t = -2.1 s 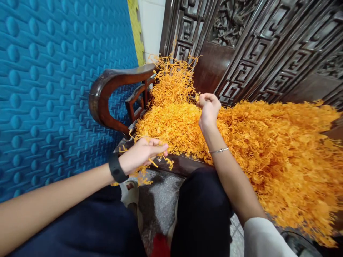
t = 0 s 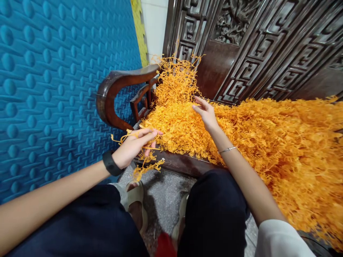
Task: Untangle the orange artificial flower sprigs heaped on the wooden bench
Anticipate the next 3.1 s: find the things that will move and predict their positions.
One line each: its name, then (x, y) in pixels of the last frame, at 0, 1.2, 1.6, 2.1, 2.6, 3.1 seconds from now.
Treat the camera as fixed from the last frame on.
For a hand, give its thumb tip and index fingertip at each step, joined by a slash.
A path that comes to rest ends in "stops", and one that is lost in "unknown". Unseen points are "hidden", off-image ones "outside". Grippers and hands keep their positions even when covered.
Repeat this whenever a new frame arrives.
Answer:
orange artificial flower sprig: (142, 151) (155, 150) (141, 150) (141, 148) (145, 147) (154, 149)
left hand: (160, 133)/(161, 136) (174, 141)/(162, 149) (166, 139)/(160, 147) (165, 135)/(162, 135) (167, 133)/(162, 134) (174, 133)/(170, 134)
right hand: (193, 106)/(194, 98) (168, 135)/(175, 135) (205, 109)/(206, 109) (192, 113)/(186, 103) (168, 140)/(166, 136) (174, 128)/(179, 132)

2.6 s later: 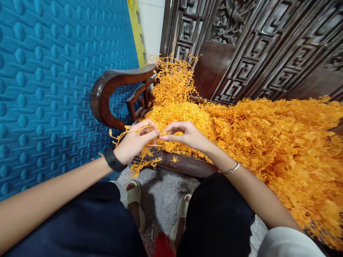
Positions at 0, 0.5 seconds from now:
orange artificial flower sprig: (140, 146) (149, 149)
left hand: (162, 132)/(157, 134) (170, 132)/(165, 133)
right hand: (163, 140)/(162, 136) (169, 127)/(175, 132)

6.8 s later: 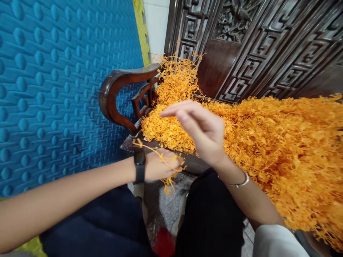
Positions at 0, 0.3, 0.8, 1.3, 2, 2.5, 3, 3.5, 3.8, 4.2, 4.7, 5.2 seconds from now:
orange artificial flower sprig: (165, 163) (153, 153) (148, 147) (152, 149) (140, 132) (143, 147) (153, 138) (161, 169) (142, 141) (189, 99) (155, 133) (143, 131)
left hand: (184, 164)/(178, 166) (173, 136)/(175, 142) (154, 111)/(167, 114) (163, 117)/(174, 119) (145, 106)/(150, 114) (153, 108)/(167, 112) (147, 95)/(169, 100) (194, 172)/(202, 155) unknown
right hand: (178, 116)/(164, 120) (194, 103)/(183, 112) (177, 123)/(178, 118) (167, 134)/(164, 130) (155, 177)/(149, 179) (190, 107)/(192, 100) (178, 115)/(172, 117) (161, 126)/(159, 134) (165, 142)/(161, 138) (191, 104)/(186, 94) (173, 128)/(165, 105) (174, 122)/(169, 109)

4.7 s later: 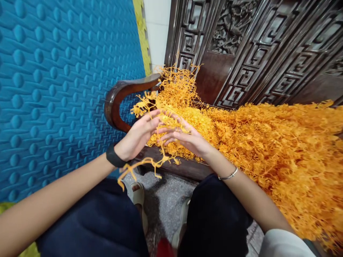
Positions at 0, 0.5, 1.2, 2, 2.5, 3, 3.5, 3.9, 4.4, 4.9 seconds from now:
orange artificial flower sprig: (156, 139) (145, 137) (146, 152) (147, 156) (152, 152) (156, 153) (160, 153) (158, 149) (152, 152) (150, 152)
left hand: (160, 118)/(166, 110) (163, 119)/(163, 119) (172, 134)/(165, 129) (170, 136)/(157, 133) (173, 144)/(172, 134) (172, 132)/(168, 138) (174, 133)/(163, 139) (170, 129)/(158, 136) (167, 137)/(164, 143) (167, 140)/(159, 146)
right hand: (173, 134)/(165, 113) (174, 129)/(169, 116) (181, 124)/(185, 123) (173, 127)/(176, 130) (170, 132)/(174, 126) (174, 127)/(177, 127) (178, 124)/(182, 124) (200, 109)/(202, 107) (202, 115)/(200, 113) (183, 117)/(178, 118)

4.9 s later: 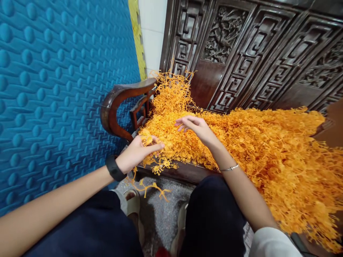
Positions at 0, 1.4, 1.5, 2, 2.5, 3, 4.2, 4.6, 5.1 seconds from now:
orange artificial flower sprig: (150, 158) (149, 161) (149, 161) (149, 160) (146, 166) (150, 163) (157, 175) (160, 176) (156, 179)
left hand: (167, 145)/(159, 151) (167, 145)/(163, 145) (166, 145)/(163, 144) (167, 145)/(163, 148) (162, 148)/(156, 154) (165, 147)/(162, 142) (172, 143)/(170, 152) (168, 141)/(169, 150) (171, 146)/(173, 153)
right hand: (181, 122)/(177, 123) (198, 123)/(198, 119) (198, 121)/(200, 115) (166, 141)/(169, 141) (203, 115)/(204, 116) (190, 121)/(190, 120) (173, 138)/(176, 133) (202, 114)/(210, 119) (195, 121)/(198, 119)

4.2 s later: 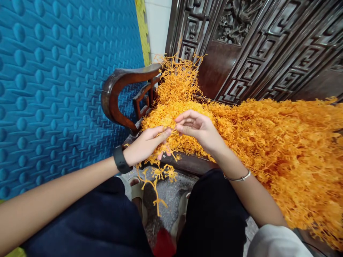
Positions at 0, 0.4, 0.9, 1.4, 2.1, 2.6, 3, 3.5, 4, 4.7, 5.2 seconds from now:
orange artificial flower sprig: (159, 164) (162, 165) (158, 169) (157, 167) (171, 165) (169, 154) (163, 155) (159, 158) (162, 167) (168, 151) (164, 151)
left hand: (175, 133)/(173, 141) (171, 130)/(171, 140) (174, 136)/(176, 144) (175, 138)/(174, 148) (179, 126)/(182, 136) (173, 118)/(178, 128) (172, 118)/(178, 130) (180, 126)/(174, 135) (184, 132)/(176, 136) (166, 116)/(177, 126) (161, 114)/(173, 122)
right hand: (177, 127)/(180, 121) (210, 103)/(219, 108) (201, 111)/(205, 109) (173, 127)/(175, 130) (211, 110)/(212, 109) (192, 116)/(189, 115) (173, 137)/(175, 134) (183, 115)/(189, 121) (221, 93)/(220, 101) (203, 105)/(204, 105) (193, 109)/(191, 115)

